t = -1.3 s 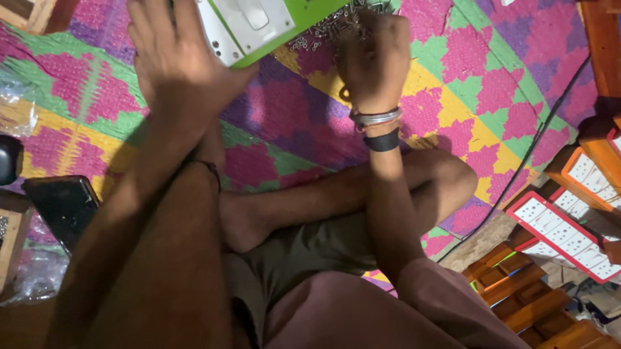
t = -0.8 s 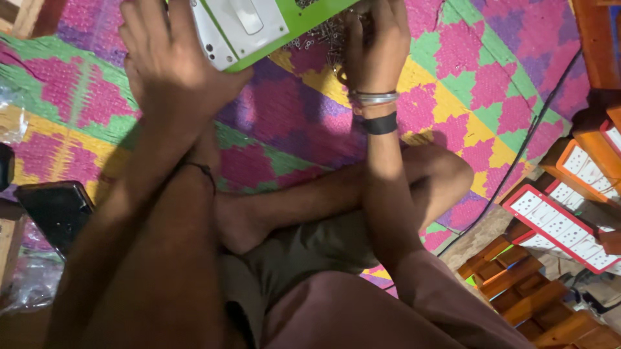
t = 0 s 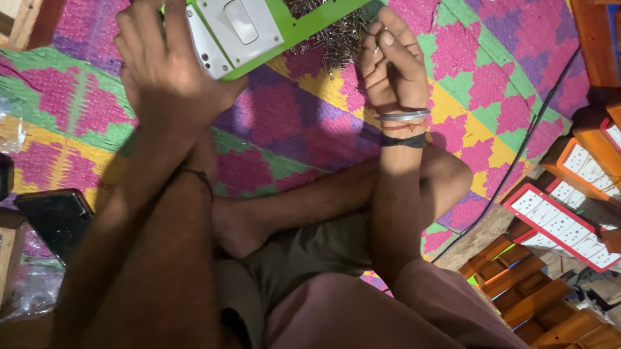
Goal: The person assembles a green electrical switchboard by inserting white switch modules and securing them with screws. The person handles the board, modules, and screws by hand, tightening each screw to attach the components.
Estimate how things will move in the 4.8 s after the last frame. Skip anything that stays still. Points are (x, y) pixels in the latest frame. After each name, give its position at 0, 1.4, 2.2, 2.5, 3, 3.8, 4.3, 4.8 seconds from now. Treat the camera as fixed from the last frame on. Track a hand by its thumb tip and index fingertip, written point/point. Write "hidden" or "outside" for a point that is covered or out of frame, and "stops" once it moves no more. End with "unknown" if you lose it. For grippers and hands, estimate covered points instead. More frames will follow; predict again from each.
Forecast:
green switchboard panel with white modules: (281, 14) (273, 7) (288, 11) (289, 14) (294, 11) outside (292, 3) (293, 9)
left hand: (235, 60)/outside (249, 53)/outside (248, 59)/outside (246, 65)/outside (258, 61)/outside (256, 54)/outside (230, 45)/outside (228, 59)/outside
right hand: (387, 38)/(385, 17) (338, 61)/(339, 60) (310, 56)/(305, 43) (299, 53)/(299, 46) (304, 42)/(318, 44) (340, 60)/(335, 61) (289, 55)/(288, 55) (268, 58)/(268, 51)

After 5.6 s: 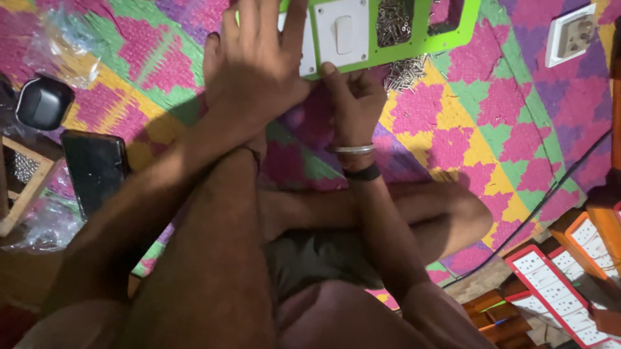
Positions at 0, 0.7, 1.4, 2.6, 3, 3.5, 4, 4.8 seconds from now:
green switchboard panel with white modules: (373, 29) (363, 25) (366, 24) (371, 67) (344, 4) (350, 21) (350, 27) (373, 55)
small bunch of metal screws: hidden hidden hidden hidden hidden (411, 69) (425, 89) hidden
left hand: (293, 64)/outside (309, 69)/outside (318, 67)/outside (312, 96)/(324, 21) (311, 60)/outside (310, 68)/outside (301, 73)/(271, 2) (311, 78)/(310, 8)
right hand: (330, 64)/(332, 75) (374, 104)/(375, 68) (373, 98)/(372, 86) (372, 54)/(386, 56) (425, 58)/(425, 56) (399, 67)/(414, 59) (449, 85)/(433, 70) (386, 75)/(383, 63)

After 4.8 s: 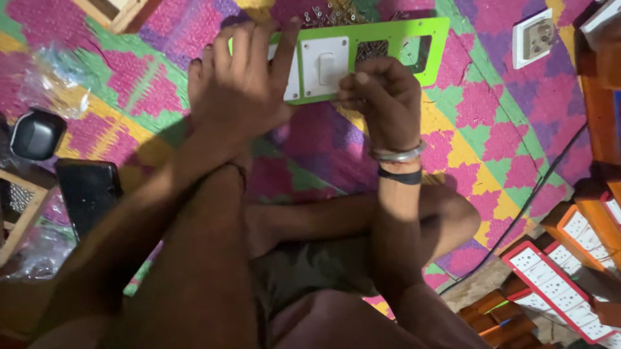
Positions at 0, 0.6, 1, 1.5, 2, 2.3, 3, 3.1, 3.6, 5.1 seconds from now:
green switchboard panel with white modules: (352, 61) (324, 72) (324, 73) (348, 52) (357, 48) (361, 66) (355, 64) (354, 63) (367, 59) (304, 39)
left hand: (295, 87)/(288, 22) (281, 67)/(289, 37) (282, 70)/(290, 38) (303, 86)/(282, 23) (321, 105)/(285, 18) (296, 73)/(294, 53) (285, 69)/(281, 57) (286, 69)/(281, 57) (317, 134)/(326, 66) (244, 85)/(295, 51)
right hand: (367, 79)/(364, 68) (317, 60)/(320, 57) (314, 60)/(330, 59) (346, 71)/(354, 78) (388, 69)/(385, 63) (399, 78)/(389, 71) (395, 78)/(388, 75) (393, 79)/(387, 76) (404, 75)/(394, 65) (353, 77)/(357, 75)

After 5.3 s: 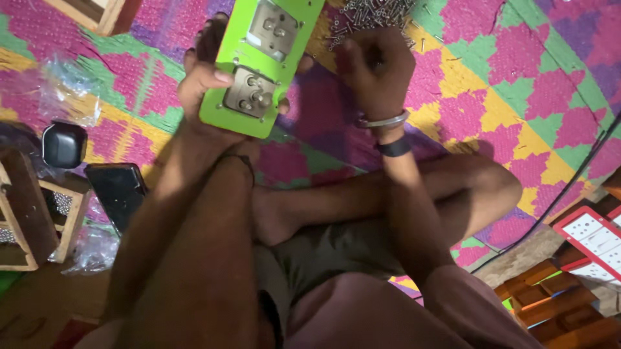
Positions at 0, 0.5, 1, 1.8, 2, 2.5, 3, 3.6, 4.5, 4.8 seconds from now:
green switchboard panel with white modules: (278, 12) (299, 20) (289, 9) (261, 4) (267, 8) (264, 9) (292, 27) (300, 34) (313, 36) (314, 34)
left hand: (219, 79)/(275, 36) (230, 88)/(254, 19) (223, 80)/(275, 40) (208, 77)/(266, 38) (211, 76)/(266, 37) (215, 87)/(267, 35) (236, 101)/(267, 30) (260, 115)/(290, 28) (274, 125)/(297, 35) (279, 127)/(299, 39)
right hand: (347, 40)/(351, 40) (324, 40)/(318, 41) (316, 62)/(315, 47) (333, 62)/(330, 53) (346, 36)/(349, 31) (330, 30)/(338, 35) (330, 29)/(330, 26) (317, 34)/(315, 27) (329, 29)/(340, 24) (327, 31)/(345, 23)

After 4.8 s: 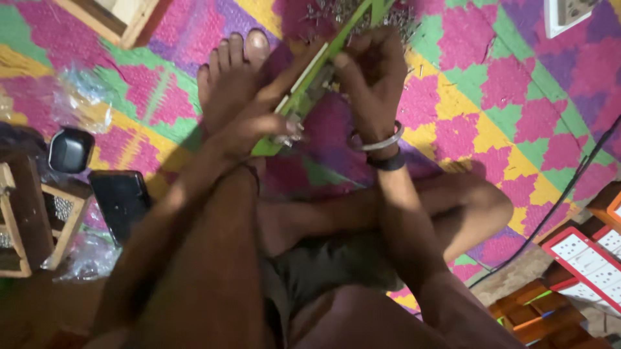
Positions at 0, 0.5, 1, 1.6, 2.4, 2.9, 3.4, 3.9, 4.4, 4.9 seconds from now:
green switchboard panel with white modules: (336, 47) (343, 46) (347, 38) (314, 4) outside outside outside outside outside outside
left hand: (294, 130)/(319, 50) (298, 131)/(321, 51) (250, 83)/(280, 32) (219, 63)/(276, 38) (210, 55)/(266, 28) (218, 58)/(249, 12) (227, 63)/(250, 18) (200, 51)/(258, 26) (195, 54)/(254, 27) (203, 57)/(261, 32)
right hand: (346, 45)/(363, 40) (367, 36)/(380, 34) (403, 22)/(398, 17) (426, 10)/(417, 12) (365, 4)/outside (316, 54)/(314, 50) (311, 52)/(309, 51) (299, 82)/(297, 51) (336, 46)/(332, 35) outside

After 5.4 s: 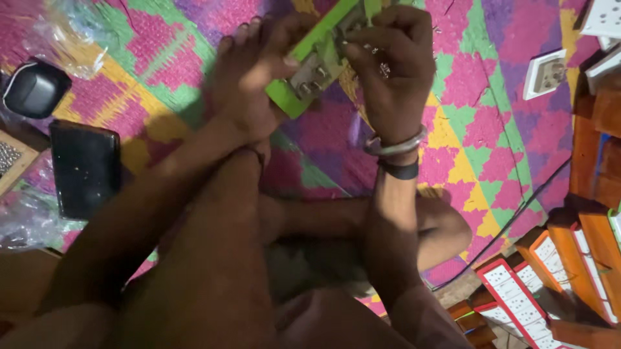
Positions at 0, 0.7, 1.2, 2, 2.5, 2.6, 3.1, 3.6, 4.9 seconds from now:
green switchboard panel with white modules: (345, 19) (334, 29) (330, 28) (346, 38) (357, 32) (356, 38) (354, 35) (352, 39) (342, 10)
left hand: (290, 71)/(313, 31) (292, 72)/(318, 27) (291, 73)/(318, 26) (301, 83)/(323, 31) (310, 94)/(324, 43) (315, 93)/(328, 42) (312, 92)/(333, 42) (321, 98)/(332, 48) (273, 58)/(303, 23)
right hand: (352, 50)/(361, 45) (342, 40)/(347, 32) (334, 41)/(340, 33) (347, 47)/(377, 41) (352, 47)/(385, 44) (347, 49)/(382, 45) (349, 51)/(381, 52) (343, 58)/(372, 60) (296, 90)/(310, 47)

